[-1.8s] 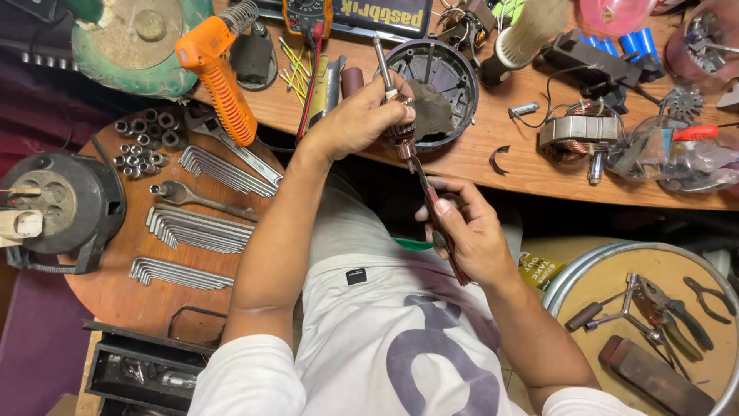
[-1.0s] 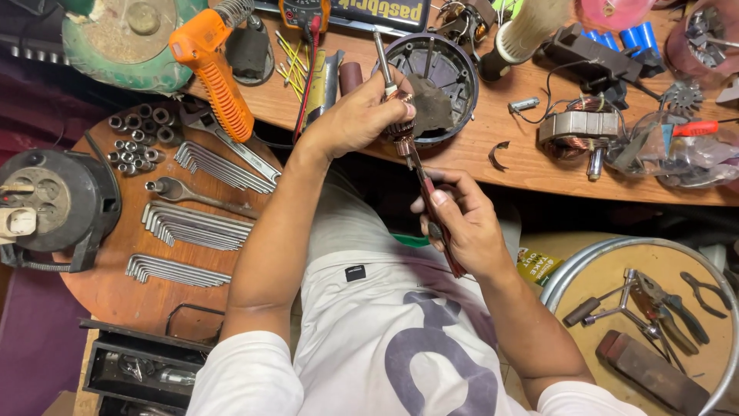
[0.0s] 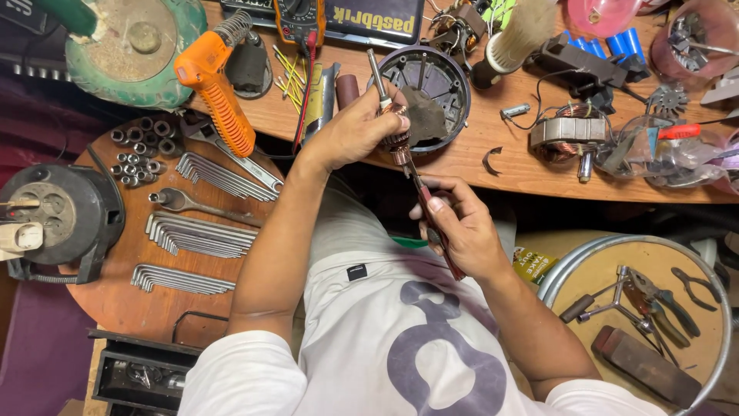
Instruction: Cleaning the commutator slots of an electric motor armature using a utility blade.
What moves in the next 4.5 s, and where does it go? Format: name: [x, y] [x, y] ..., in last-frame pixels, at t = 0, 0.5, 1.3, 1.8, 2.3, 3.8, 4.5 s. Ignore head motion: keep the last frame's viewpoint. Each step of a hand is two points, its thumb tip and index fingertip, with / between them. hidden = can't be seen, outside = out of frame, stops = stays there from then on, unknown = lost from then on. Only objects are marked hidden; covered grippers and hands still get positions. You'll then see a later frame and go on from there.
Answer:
electric motor armature: [391, 118] [390, 118] [389, 115] [389, 117] [388, 119] [409, 112] [409, 112]
left hand: [401, 128]/[406, 110] [401, 118]/[401, 110] [401, 118]/[402, 107] [401, 118]/[401, 108] [396, 124]/[400, 106] [429, 100]/[418, 79] [424, 96]/[415, 84]
right hand: [432, 202]/[422, 183] [433, 209]/[425, 191] [429, 201]/[422, 183] [434, 213]/[423, 195] [440, 209]/[429, 190] [449, 209]/[440, 189] [447, 200]/[441, 182]

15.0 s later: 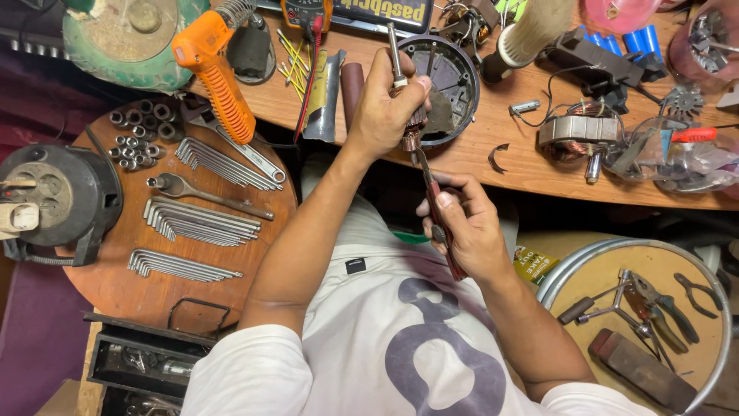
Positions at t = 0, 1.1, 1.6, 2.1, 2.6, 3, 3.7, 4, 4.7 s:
left hand: [425, 80]/[413, 73] [424, 78]/[411, 73] [427, 80]/[414, 74] [426, 80]/[411, 74] [423, 78]/[410, 73] [423, 82]/[410, 73] [417, 81]/[407, 73] [425, 87]/[402, 71] [422, 98]/[410, 75]

